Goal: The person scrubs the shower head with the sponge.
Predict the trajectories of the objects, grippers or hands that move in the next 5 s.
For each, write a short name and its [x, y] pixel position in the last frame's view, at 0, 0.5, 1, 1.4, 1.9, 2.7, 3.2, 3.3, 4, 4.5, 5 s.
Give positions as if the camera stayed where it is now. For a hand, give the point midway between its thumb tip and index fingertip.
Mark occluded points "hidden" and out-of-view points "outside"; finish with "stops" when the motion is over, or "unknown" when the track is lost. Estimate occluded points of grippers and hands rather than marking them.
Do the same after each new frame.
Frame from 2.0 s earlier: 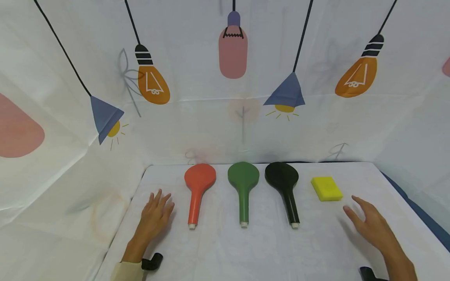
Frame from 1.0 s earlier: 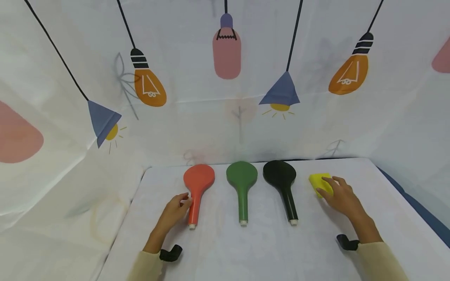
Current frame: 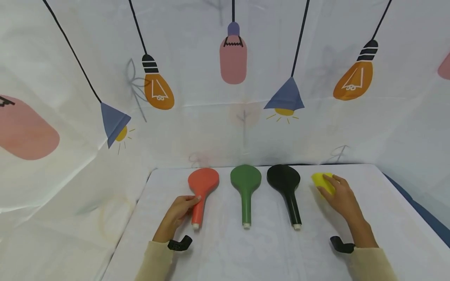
orange-red shower head: [202, 190] [203, 188] [217, 182] [229, 184] [237, 187] [241, 184] [240, 184] [241, 184] [246, 191] [251, 194] [245, 190]
yellow sponge: [324, 183] [309, 176] [293, 173] [285, 174] [262, 179] [245, 188] [242, 189] [243, 189] [268, 173] [281, 169] [289, 168]
left hand: [198, 201] [201, 198] [213, 195] [224, 198] [233, 201] [237, 199] [237, 198] [236, 199] [241, 205] [242, 208] [237, 203]
right hand: [325, 183] [312, 176] [296, 172] [286, 174] [262, 182] [242, 197] [240, 200] [241, 199] [266, 183] [282, 174] [288, 171]

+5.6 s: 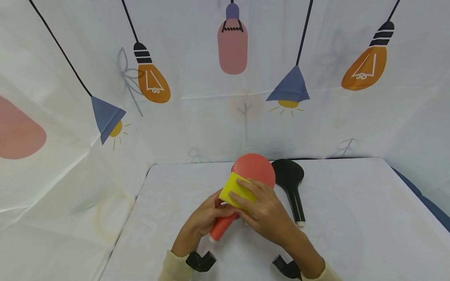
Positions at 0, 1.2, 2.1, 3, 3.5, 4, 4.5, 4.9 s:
orange-red shower head: [247, 187] [250, 195] [254, 196] [243, 182] [243, 185] [248, 187] [234, 179] [231, 176]
yellow sponge: [238, 192] [261, 173] [303, 159] [241, 192] [265, 172] [296, 160] [263, 174] [226, 206]
left hand: [239, 200] [243, 207] [244, 210] [236, 199] [237, 201] [239, 203] [231, 194] [225, 197]
right hand: [234, 206] [260, 183] [301, 161] [238, 208] [263, 184] [295, 165] [264, 186] [227, 223]

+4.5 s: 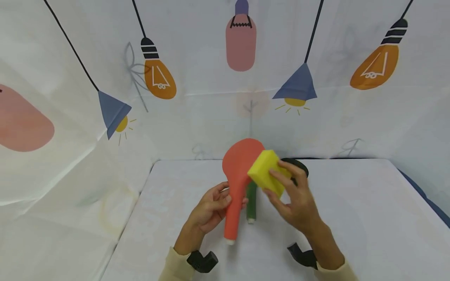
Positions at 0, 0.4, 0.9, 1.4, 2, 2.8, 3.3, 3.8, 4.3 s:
orange-red shower head: [239, 177] [237, 174] [243, 172] [244, 182] [246, 180] [243, 174] [243, 172] [246, 179] [250, 181]
yellow sponge: [269, 173] [232, 204] [245, 192] [264, 178] [307, 158] [249, 199] [249, 194] [267, 180] [277, 172]
left hand: [236, 192] [230, 195] [238, 198] [243, 198] [244, 197] [233, 186] [232, 188] [238, 188] [241, 190]
right hand: [271, 185] [233, 221] [246, 206] [265, 189] [307, 164] [254, 210] [252, 208] [269, 192] [281, 184]

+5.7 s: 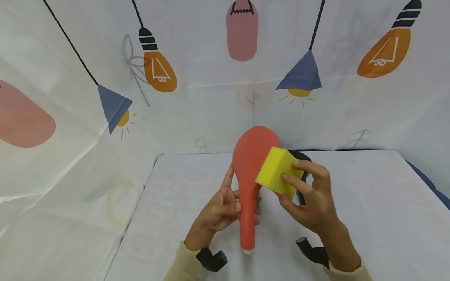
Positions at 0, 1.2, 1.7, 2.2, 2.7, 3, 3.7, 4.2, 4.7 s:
orange-red shower head: [251, 173] [264, 186] [252, 169] [256, 174] [261, 188] [263, 189] [262, 190] [261, 191] [257, 187]
yellow sponge: [280, 173] [315, 155] [301, 156] [296, 158] [292, 162] [292, 162] [296, 165] [299, 167] [293, 171]
left hand: [242, 183] [247, 190] [246, 184] [254, 194] [254, 200] [252, 201] [247, 199] [249, 196] [245, 191]
right hand: [285, 188] [326, 157] [311, 154] [303, 154] [299, 158] [299, 158] [300, 161] [303, 168] [297, 177]

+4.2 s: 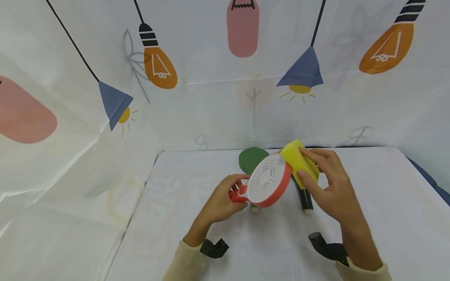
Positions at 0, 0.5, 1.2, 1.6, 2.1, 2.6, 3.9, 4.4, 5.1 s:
orange-red shower head: [262, 187] [257, 184] [249, 175] [247, 169] [242, 165] [251, 171] [239, 155] [229, 154] [236, 164]
yellow sponge: [300, 164] [294, 168] [271, 182] [258, 191] [266, 186] [282, 160] [250, 187] [245, 220] [260, 174]
left hand: [249, 192] [245, 187] [241, 184] [240, 185] [241, 185] [248, 188] [230, 175] [227, 167] [233, 170]
right hand: [304, 164] [297, 173] [269, 195] [255, 205] [271, 200] [288, 168] [252, 195] [245, 231] [264, 186]

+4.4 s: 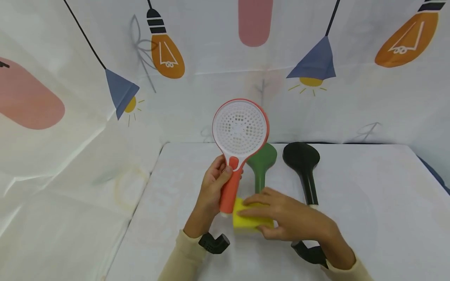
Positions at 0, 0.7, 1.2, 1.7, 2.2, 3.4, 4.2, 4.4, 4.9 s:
orange-red shower head: [237, 148] [244, 157] [247, 159] [244, 159] [237, 157] [252, 161] [242, 162] [237, 160] [249, 170]
yellow sponge: [252, 215] [270, 169] [263, 172] [258, 181] [263, 216] [255, 188] [256, 207] [265, 229] [294, 177]
left hand: [234, 161] [241, 164] [238, 163] [236, 162] [231, 160] [236, 164] [232, 161] [226, 159] [244, 167]
right hand: [252, 226] [273, 181] [263, 182] [261, 191] [265, 229] [255, 199] [255, 220] [265, 243] [299, 187]

